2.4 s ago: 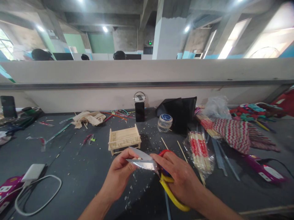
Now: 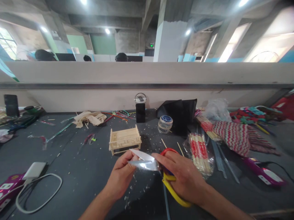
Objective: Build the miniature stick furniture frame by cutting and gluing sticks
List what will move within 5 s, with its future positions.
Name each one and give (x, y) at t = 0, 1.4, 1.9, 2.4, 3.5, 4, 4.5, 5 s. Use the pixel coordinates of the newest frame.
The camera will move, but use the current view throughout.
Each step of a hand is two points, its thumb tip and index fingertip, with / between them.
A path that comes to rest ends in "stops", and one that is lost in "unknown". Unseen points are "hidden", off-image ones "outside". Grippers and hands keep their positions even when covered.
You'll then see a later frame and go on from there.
scissors with red and yellow handles: (160, 169) (160, 172) (160, 171) (181, 158) stops
short wooden stick piece: hidden hidden hidden (138, 167) hidden hidden hidden (139, 138)
left hand: (138, 159)/(141, 159) (142, 164)/(142, 164) (140, 161)/(142, 162) (137, 167)/(140, 168) (127, 148)/(127, 136) (128, 142)/(129, 142) stops
right hand: (167, 169)/(153, 156) (167, 175)/(151, 160) (167, 173)/(153, 158) (181, 157)/(176, 147) (138, 144)/(137, 144) (136, 143)/(136, 144) (136, 140)/(135, 141) (142, 138)/(140, 139)

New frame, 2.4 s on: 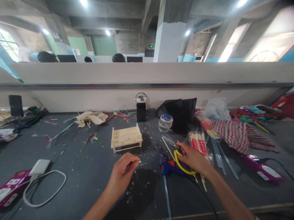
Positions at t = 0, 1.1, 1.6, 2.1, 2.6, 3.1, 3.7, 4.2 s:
short wooden stick piece: (139, 162) hidden hidden hidden (140, 136) (140, 135) hidden hidden
left hand: (139, 162)/(141, 163) (129, 145)/(129, 134) (130, 140)/(130, 139) (131, 138)/(129, 140) (131, 139)/(130, 141) (132, 139)/(130, 140) (132, 141)/(132, 141) (133, 146)/(136, 147)
right hand: (181, 154)/(177, 145) (140, 141)/(138, 141) (137, 140)/(137, 141) (138, 138)/(137, 138) (143, 135)/(141, 136) (142, 137)/(140, 137) (139, 142)/(137, 142) (138, 144)/(137, 145)

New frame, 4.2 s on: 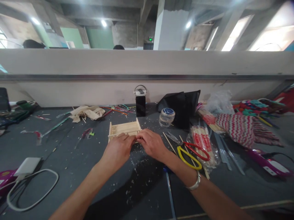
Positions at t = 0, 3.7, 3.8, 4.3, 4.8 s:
short wooden stick piece: hidden hidden hidden (145, 148) (141, 155)
short wooden stick piece: hidden hidden (89, 119) (140, 145) (139, 152)
left hand: (131, 142)/(135, 143) (86, 117)/(83, 122) (93, 123)/(90, 128) (142, 148)/(142, 154) (143, 154)/(146, 161)
right hand: (137, 139)/(136, 140) (151, 141)/(147, 141) (148, 145)/(144, 145) (146, 143)/(145, 145) (141, 151)/(141, 152)

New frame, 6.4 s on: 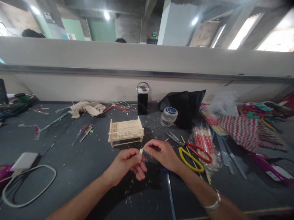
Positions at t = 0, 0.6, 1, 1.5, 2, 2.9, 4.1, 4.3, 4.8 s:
scissors with red and yellow handles: (188, 151) (187, 150) (187, 171) (171, 194) (172, 196) (170, 197) (167, 192) (167, 180) (173, 174)
short wooden stick piece: (142, 151) (140, 150) (145, 164) (148, 174) (148, 177) (148, 178) (146, 177) (148, 188) (146, 178)
short wooden stick piece: (141, 151) (137, 150) (142, 164) (145, 176) (146, 179) (146, 180) (145, 179) (146, 189) (144, 179)
left hand: (145, 155)/(144, 161) (142, 154)/(142, 161) (148, 171)/(146, 185) (151, 185)/(153, 194) (153, 187)/(155, 195) (153, 189)/(154, 196) (154, 193)/(157, 201) (152, 199)/(155, 208) (149, 186)/(149, 191)
right hand: (145, 148)/(144, 150) (194, 157)/(188, 141) (181, 176)/(172, 159) (165, 208)/(156, 199) (168, 216)/(164, 209) (162, 209)/(156, 203) (156, 198)/(153, 198) (159, 192)/(158, 189) (155, 185)/(153, 161)

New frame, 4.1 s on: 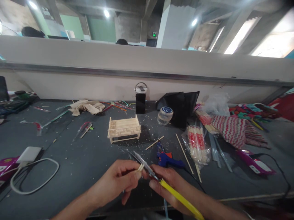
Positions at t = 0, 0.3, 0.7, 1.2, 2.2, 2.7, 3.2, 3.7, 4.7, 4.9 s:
scissors with red and yellow handles: (158, 178) (159, 170) (164, 163) (162, 157) (169, 141) (173, 143) (177, 142) stops
short wooden stick piece: (142, 167) (142, 176) (142, 169) (132, 167) (117, 163) stops
short wooden stick piece: (140, 167) (140, 175) (139, 168) hidden hidden hidden hidden hidden hidden hidden
left hand: (147, 177)/(150, 185) (144, 182)/(148, 190) (142, 172)/(143, 179) (120, 160)/(122, 158) (127, 135)/(129, 138) (132, 128)/(132, 131) (132, 129)/(132, 132) (132, 129)/(132, 131) (128, 129)/(131, 124) (128, 129)/(131, 124)
right hand: (149, 183)/(147, 183) (152, 179)/(151, 178) (148, 171)/(147, 153) (148, 160)/(148, 148) (163, 140)/(164, 133) (171, 143)/(169, 135) (165, 136)/(162, 127) (135, 130)/(128, 117) (137, 129)/(128, 119) (137, 129)/(128, 119)

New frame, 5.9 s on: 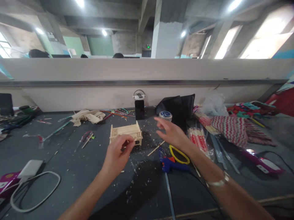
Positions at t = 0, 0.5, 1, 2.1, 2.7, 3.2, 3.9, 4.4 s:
scissors with red and yellow handles: (179, 153) (178, 151) (174, 182) (166, 196) (166, 198) (167, 198) (165, 198) (164, 200)
short wooden stick piece: hidden (143, 172) (140, 176) (143, 186) (144, 189) (144, 191) hidden hidden
left hand: (134, 142)/(134, 144) (145, 176)/(149, 173) (140, 177)/(144, 180) (142, 183)/(142, 195) (143, 187)/(144, 196) (143, 189)/(143, 199) (139, 188)/(142, 188) (139, 192)/(142, 184)
right hand: (158, 133)/(154, 122) (182, 152)/(173, 139) (177, 183)/(166, 165) (165, 206)/(157, 186) (166, 205)/(159, 190) (169, 200)/(158, 188) (165, 196)/(158, 186) (163, 200)/(156, 189)

